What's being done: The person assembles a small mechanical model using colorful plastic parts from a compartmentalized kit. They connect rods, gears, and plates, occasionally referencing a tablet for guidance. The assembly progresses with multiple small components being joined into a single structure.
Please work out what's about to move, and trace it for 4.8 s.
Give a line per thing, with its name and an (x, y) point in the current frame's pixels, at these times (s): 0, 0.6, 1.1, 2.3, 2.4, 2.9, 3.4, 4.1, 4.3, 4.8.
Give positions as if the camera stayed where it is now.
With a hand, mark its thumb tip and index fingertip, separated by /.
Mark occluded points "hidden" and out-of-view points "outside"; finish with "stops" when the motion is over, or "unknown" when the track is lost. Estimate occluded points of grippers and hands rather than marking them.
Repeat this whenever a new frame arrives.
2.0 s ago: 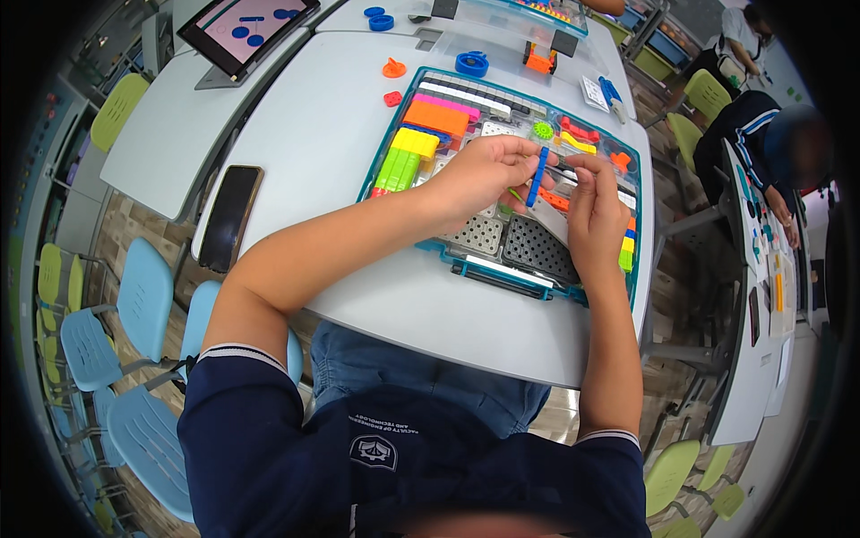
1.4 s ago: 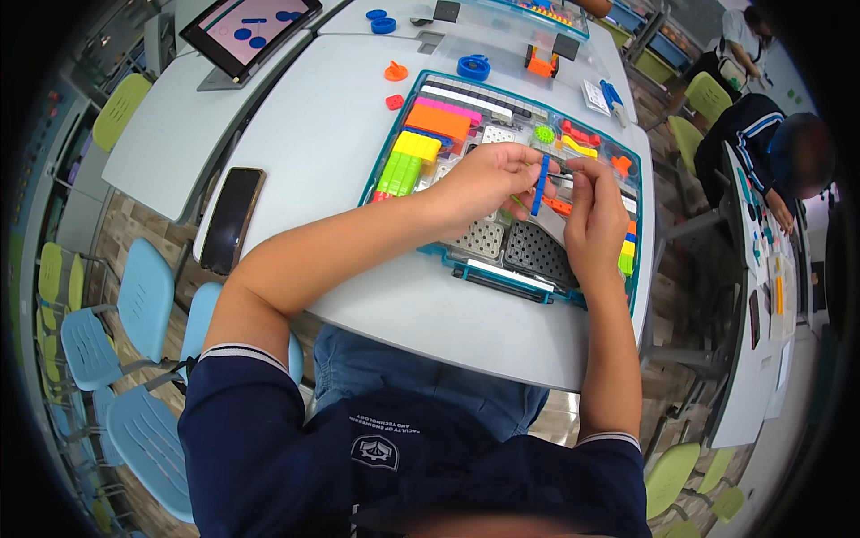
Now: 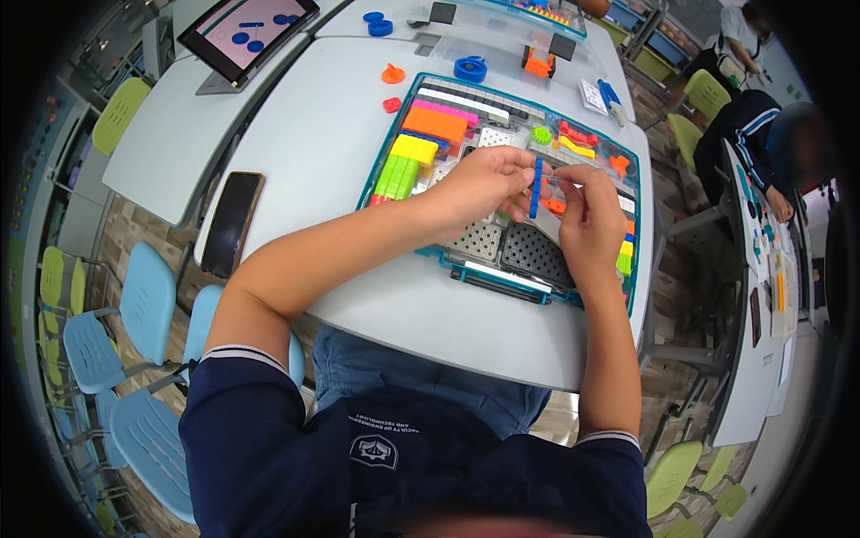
left hand: (537, 173)/(548, 173) (534, 173)/(548, 173) (533, 171)/(548, 172) (538, 173)/(549, 175) (539, 173)/(549, 175) (540, 172)/(549, 174) (541, 168)/(548, 169) (345, 25)/(335, 14) (281, 46)/(278, 25) (232, 59)/(250, 23)
right hand: (573, 185)/(565, 172) (570, 182)/(565, 173) (566, 181)/(565, 174) (568, 184)/(562, 168) (569, 184)/(561, 170) (565, 185)/(561, 171) (565, 184)/(562, 170) (581, 201)/(562, 161) stops

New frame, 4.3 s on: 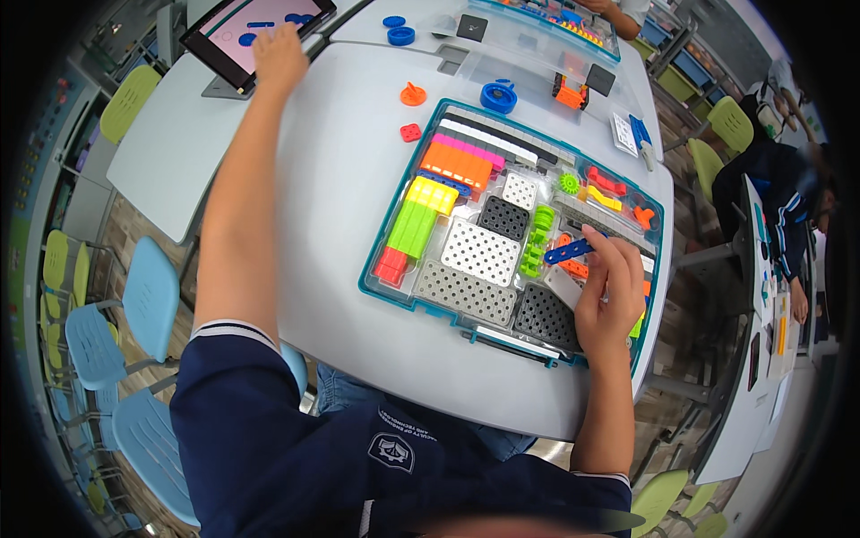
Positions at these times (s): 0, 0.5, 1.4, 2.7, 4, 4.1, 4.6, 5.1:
blue perforated beam: (568, 250) (567, 255) (564, 259) (568, 230) (569, 219) stops
blue toothed gear: (394, 22) (394, 22) hidden (517, 98) (517, 181) stops
blue toothed gear: (400, 34) (400, 34) (400, 34) (400, 34) (442, 60) (471, 62) hidden hidden
left hand: (294, 49)/(291, 26) (241, 59)/(262, 21) (385, 23)/(408, 10) (527, 114)/(518, 63) (480, 80)/(474, 66) (495, 84)/(489, 71) (492, 80)/(494, 78) (493, 78)/(498, 75)
right hand: (601, 262)/(590, 228) (599, 262)/(589, 232) (592, 269)/(585, 235) (591, 242)/(589, 219) (585, 237)/(594, 208) stops

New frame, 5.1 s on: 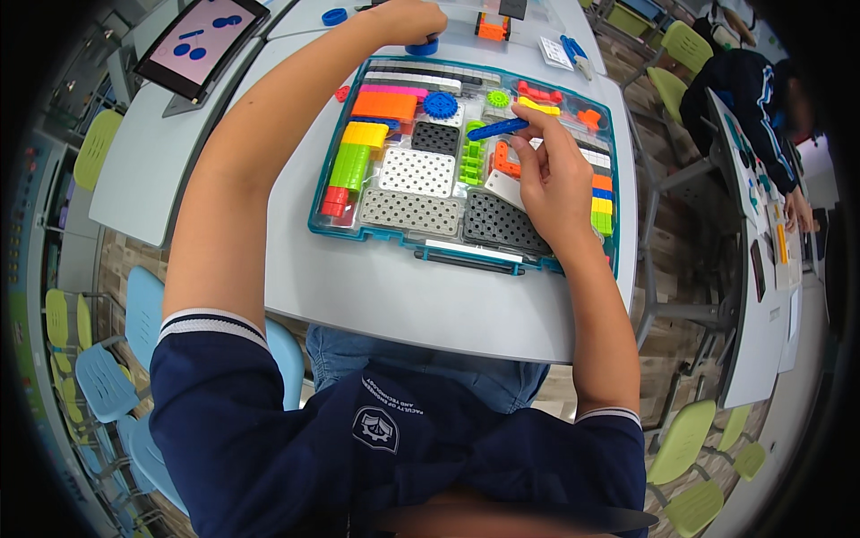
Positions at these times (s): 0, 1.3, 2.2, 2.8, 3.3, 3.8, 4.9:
blue perforated beam: (499, 128) (535, 110) (526, 130) (514, 147) (502, 159) (498, 161) hidden
blue toothed gear: hidden (456, 111) (442, 115) (455, 128) (466, 140) (464, 120) (506, 130)
small pink pin: hidden hidden (488, 128) (483, 159) (477, 178) hidden hidden
left hand: (417, 35)/(421, 31) (491, 128)/(490, 119) (485, 134)/(483, 127) (451, 139)/(471, 141) (459, 155)/(468, 148) (460, 150)/(468, 137) (486, 143)/(496, 112)
right hand: (521, 144)/(519, 113) (545, 133)/(531, 100) (542, 123)/(515, 119) (519, 142)/(502, 139) (500, 152)/(491, 151) (495, 153)/(486, 150) (523, 134)/(505, 132)

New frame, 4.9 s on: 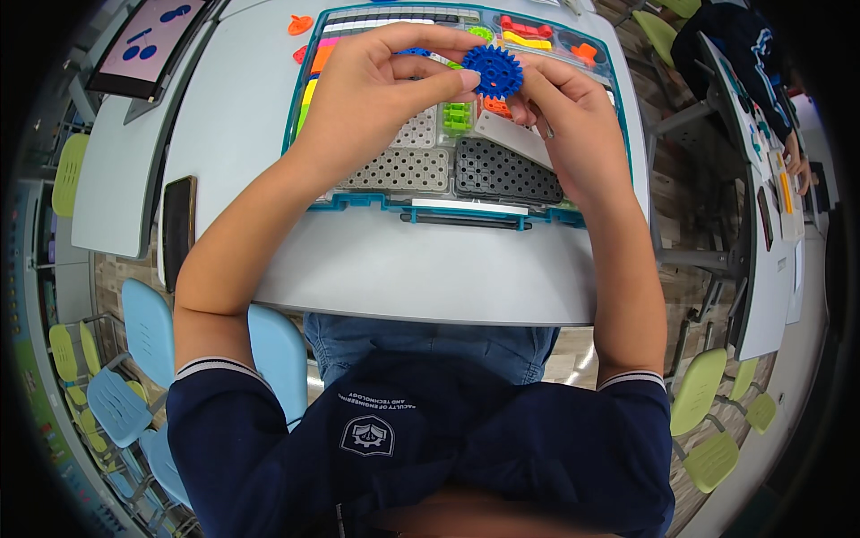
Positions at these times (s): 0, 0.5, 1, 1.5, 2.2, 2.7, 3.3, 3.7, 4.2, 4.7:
blue perforated beam: hidden hidden (520, 87) hidden hidden hidden (506, 78) (492, 63) hidden hidden
thin metal axle: hidden (539, 116) (538, 112) (529, 108) (538, 130) (525, 130) (491, 130) (493, 147) (496, 170) (496, 170)
blue toothed gear: (492, 71) (486, 67) (486, 65) (485, 68) (489, 86) (488, 66) (483, 64) (473, 57) (482, 65) (471, 60)
left hand: (473, 79)/(480, 45) (468, 75)/(467, 40) (466, 68)/(468, 38) (466, 73)/(469, 41) (472, 89)/(474, 60) (474, 69)/(477, 41) (454, 49)/(478, 61) (450, 41)/(483, 43) (456, 55)/(482, 57) (454, 62)/(468, 46)
right hand: (515, 68)/(492, 68) (525, 58)/(499, 76) (530, 61)/(498, 70) (520, 68)/(493, 72) (511, 87)/(491, 90) (516, 72)/(498, 67) (490, 86)/(491, 50) (496, 85)/(484, 44) (514, 92)/(496, 49) (507, 83)/(490, 43)

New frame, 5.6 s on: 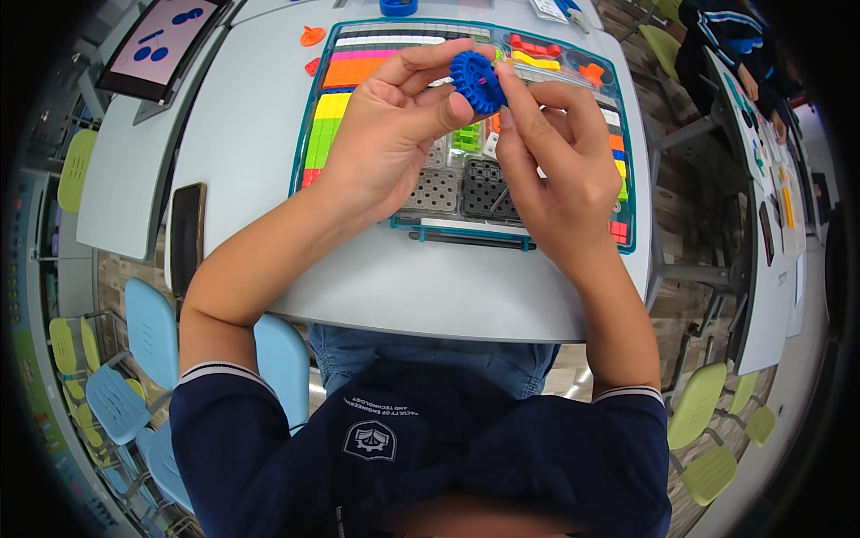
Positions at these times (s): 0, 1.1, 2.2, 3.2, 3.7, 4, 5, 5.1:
blue perforated beam: hidden (527, 97) (504, 68) (518, 70) (488, 46) (455, 46) (504, 96) (504, 97)
thin metal axle: (500, 199) (500, 199) (551, 69) (574, 52) (580, 53) (591, 59) (530, 81) (529, 81)
blue toothed gear: (477, 82) (497, 73) (458, 66) (477, 69) (460, 75) (451, 73) (482, 124) (481, 124)
left hand: (473, 98)/(466, 43) (475, 76)/(486, 50) (454, 75)/(459, 52) (462, 79)/(467, 53) (474, 97)/(481, 68) (473, 82)/(480, 71) (503, 118)/(500, 116) (503, 120)/(500, 118)
right hand: (507, 120)/(494, 71) (533, 93)/(514, 70) (555, 85)/(551, 90) (576, 68)/(564, 67) (587, 70)/(565, 63) (585, 70)/(573, 71) (548, 88)/(546, 80) (547, 90)/(546, 81)

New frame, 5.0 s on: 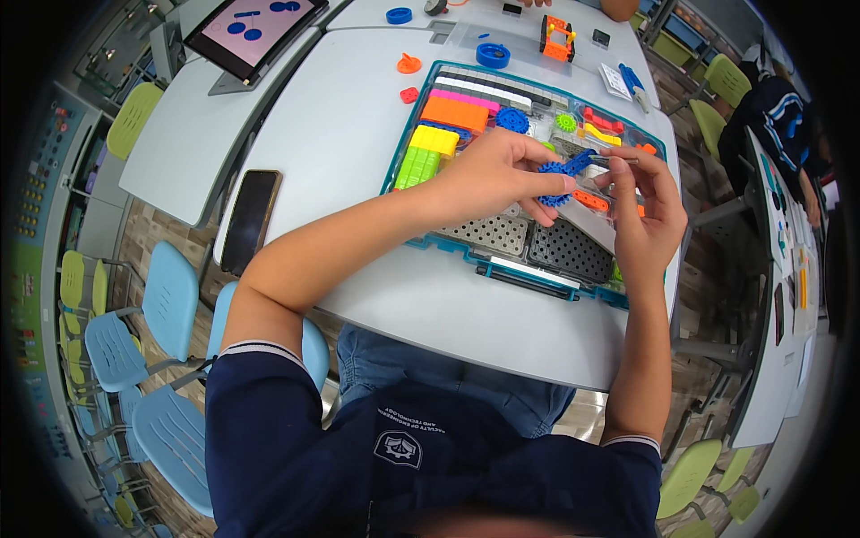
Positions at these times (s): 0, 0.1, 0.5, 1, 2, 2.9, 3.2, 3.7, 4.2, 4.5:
blue perforated beam: (576, 164) (576, 165) (575, 161) (569, 152) (475, 46) (491, 73) (495, 80) (505, 91) (509, 93) (516, 99)
thin metal axle: (603, 157) (603, 158) (599, 156) (595, 151) hidden (510, 65) (515, 74) (521, 79) (527, 84) (530, 88)
blue toothed gear: (512, 120) (512, 120) (512, 120) (512, 120) (512, 120) (544, 118) (550, 105) (528, 82) (532, 83) (501, 179)
blue toothed gear: (554, 184) (553, 185) (556, 181) (549, 174) (464, 67) (480, 93) (483, 101) (489, 108) (492, 112) (501, 119)
left hand: (574, 184)/(568, 180) (574, 185)/(568, 182) (573, 194)/(569, 182) (568, 188)/(565, 166) (481, 66)/(480, 58) (499, 93)/(491, 76) (498, 101)/(492, 85) (509, 109)/(508, 93) (511, 114)/(508, 98) (516, 117)/(516, 100)
right hand: (613, 163)/(612, 156) (611, 165)/(612, 158) (604, 167)/(606, 157) (602, 164)/(604, 151) (581, 134)/(584, 120) (532, 126)/(549, 99) (534, 115)/(548, 88) (522, 99)/(538, 51) (528, 104)/(534, 63) (539, 102)/(533, 77)

